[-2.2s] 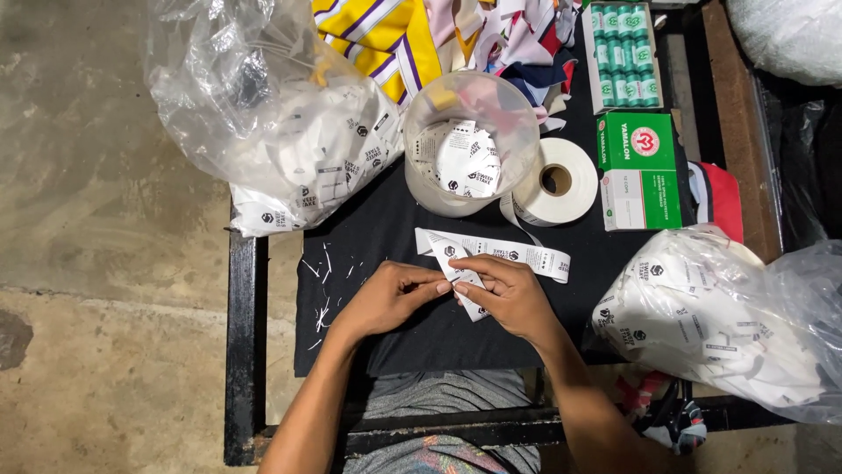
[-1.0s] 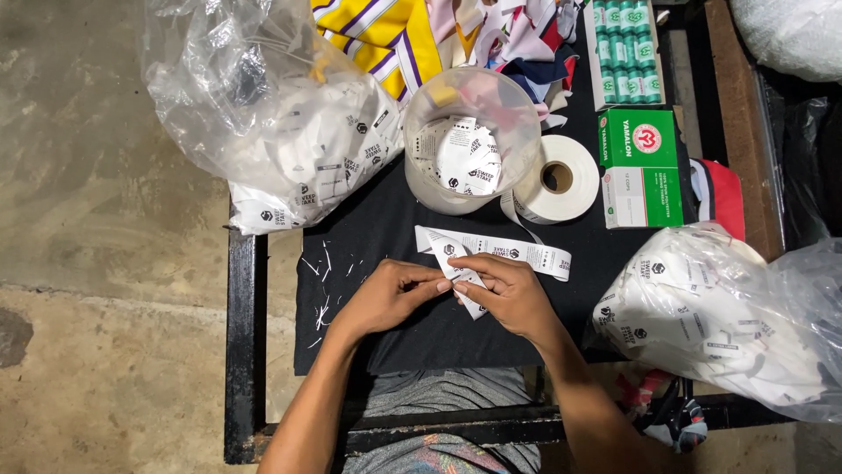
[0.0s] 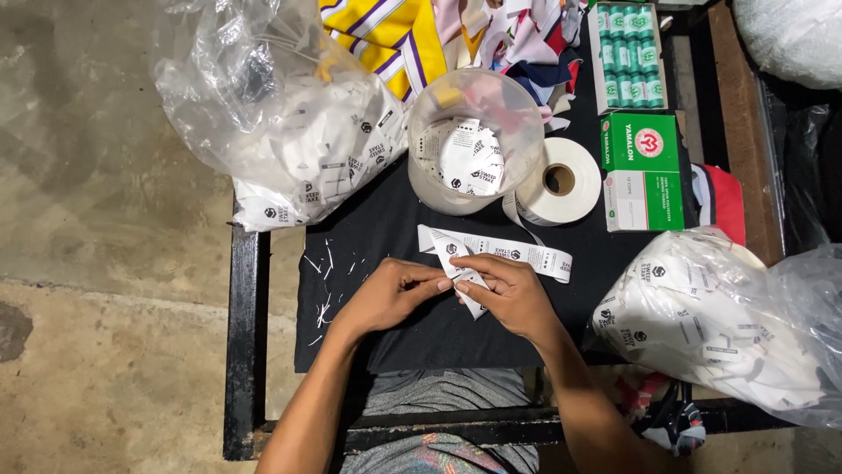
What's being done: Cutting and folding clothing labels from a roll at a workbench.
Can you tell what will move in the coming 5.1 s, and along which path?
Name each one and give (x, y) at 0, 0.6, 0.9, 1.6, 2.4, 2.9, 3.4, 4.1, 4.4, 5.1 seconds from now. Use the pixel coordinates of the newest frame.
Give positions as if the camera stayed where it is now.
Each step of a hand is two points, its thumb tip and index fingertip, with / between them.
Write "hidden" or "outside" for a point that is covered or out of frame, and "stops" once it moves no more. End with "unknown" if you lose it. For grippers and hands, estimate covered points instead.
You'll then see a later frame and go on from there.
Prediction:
left hand: (447, 286)/(461, 279) (445, 286)/(461, 280) (447, 286)/(462, 279) (445, 288)/(461, 281) (444, 286)/(459, 281) (447, 286)/(461, 286) (446, 286)/(452, 294) (446, 287)/(449, 297) (446, 286)/(445, 301) (449, 286)/(437, 304)

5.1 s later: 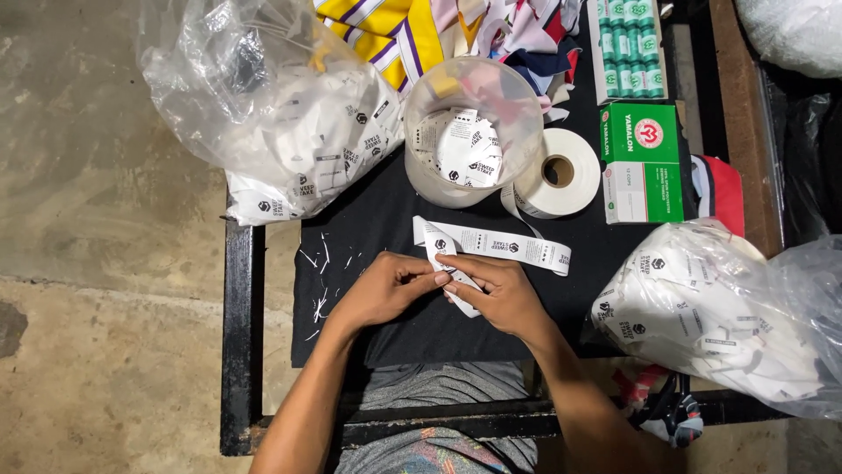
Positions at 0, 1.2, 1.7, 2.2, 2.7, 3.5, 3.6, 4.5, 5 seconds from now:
small thread snips: (425, 275) (425, 253) (413, 264) (417, 272) (421, 272) (406, 254) (406, 255) (421, 257) (418, 259)
single white clothing label: (464, 294) (469, 286) (466, 284) (472, 291) (453, 291) (458, 270) (462, 270) (525, 168) (442, 150)
left hand: (446, 280)/(435, 298) (433, 244)/(426, 284) (447, 272)/(443, 273) (449, 279)/(446, 273) (444, 279)/(440, 281) (438, 254)/(439, 259) (439, 254)/(440, 259) (439, 257)/(437, 267) (440, 256)/(431, 270)
right hand: (451, 286)/(440, 258) (458, 278)/(449, 245) (461, 281)/(470, 223) (457, 274)/(455, 247) (479, 251)/(476, 234) (469, 263)/(476, 260) (470, 262)/(470, 258) (525, 193)/(548, 162) (437, 147)/(418, 125)

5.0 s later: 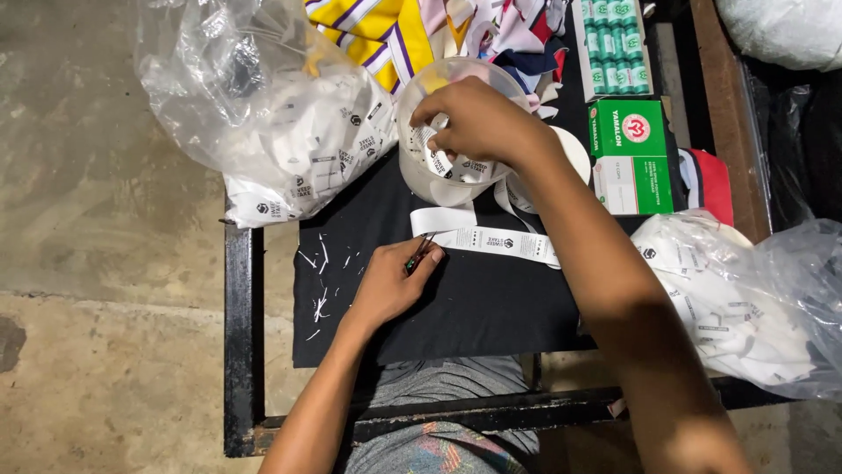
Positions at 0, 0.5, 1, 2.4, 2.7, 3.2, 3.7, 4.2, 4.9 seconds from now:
small thread snips: (417, 255) (418, 256) (402, 251) (396, 250) (406, 254) (422, 266) (413, 266) (414, 256) (420, 264)
long white printed label ribbon: (489, 241) (489, 241) (488, 237) (480, 227) (483, 219) stops
left hand: (439, 252)/(431, 266) (437, 253)/(434, 265) (418, 238)/(430, 268) (433, 248)/(433, 254) (440, 256)/(428, 248) (461, 270)/(456, 252) (411, 243)/(438, 249) (435, 261)/(435, 243) (436, 273)/(446, 259)
right hand: (433, 146)/(414, 125) (448, 143)/(429, 136) (448, 256)/(440, 259) (467, 275)/(453, 276) (455, 257)/(460, 247) (462, 255)/(456, 221) (466, 243)/(458, 229) (462, 247)/(456, 232) (459, 252)/(452, 238)

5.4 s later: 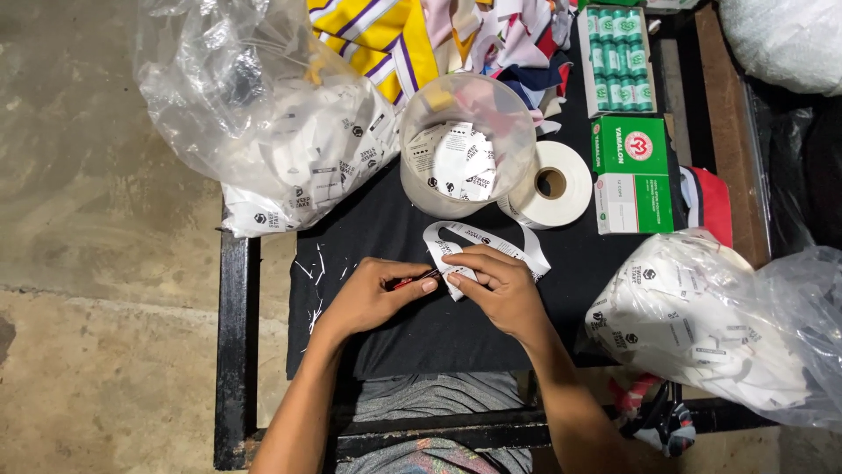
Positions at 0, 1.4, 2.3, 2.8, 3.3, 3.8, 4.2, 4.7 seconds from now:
left hand: (431, 289)/(440, 272) (431, 292)/(438, 283) stops
right hand: (451, 276)/(443, 258) (450, 292)/(435, 270) (453, 291)/(440, 272) (455, 294)/(439, 269) (452, 281)/(437, 265) stops

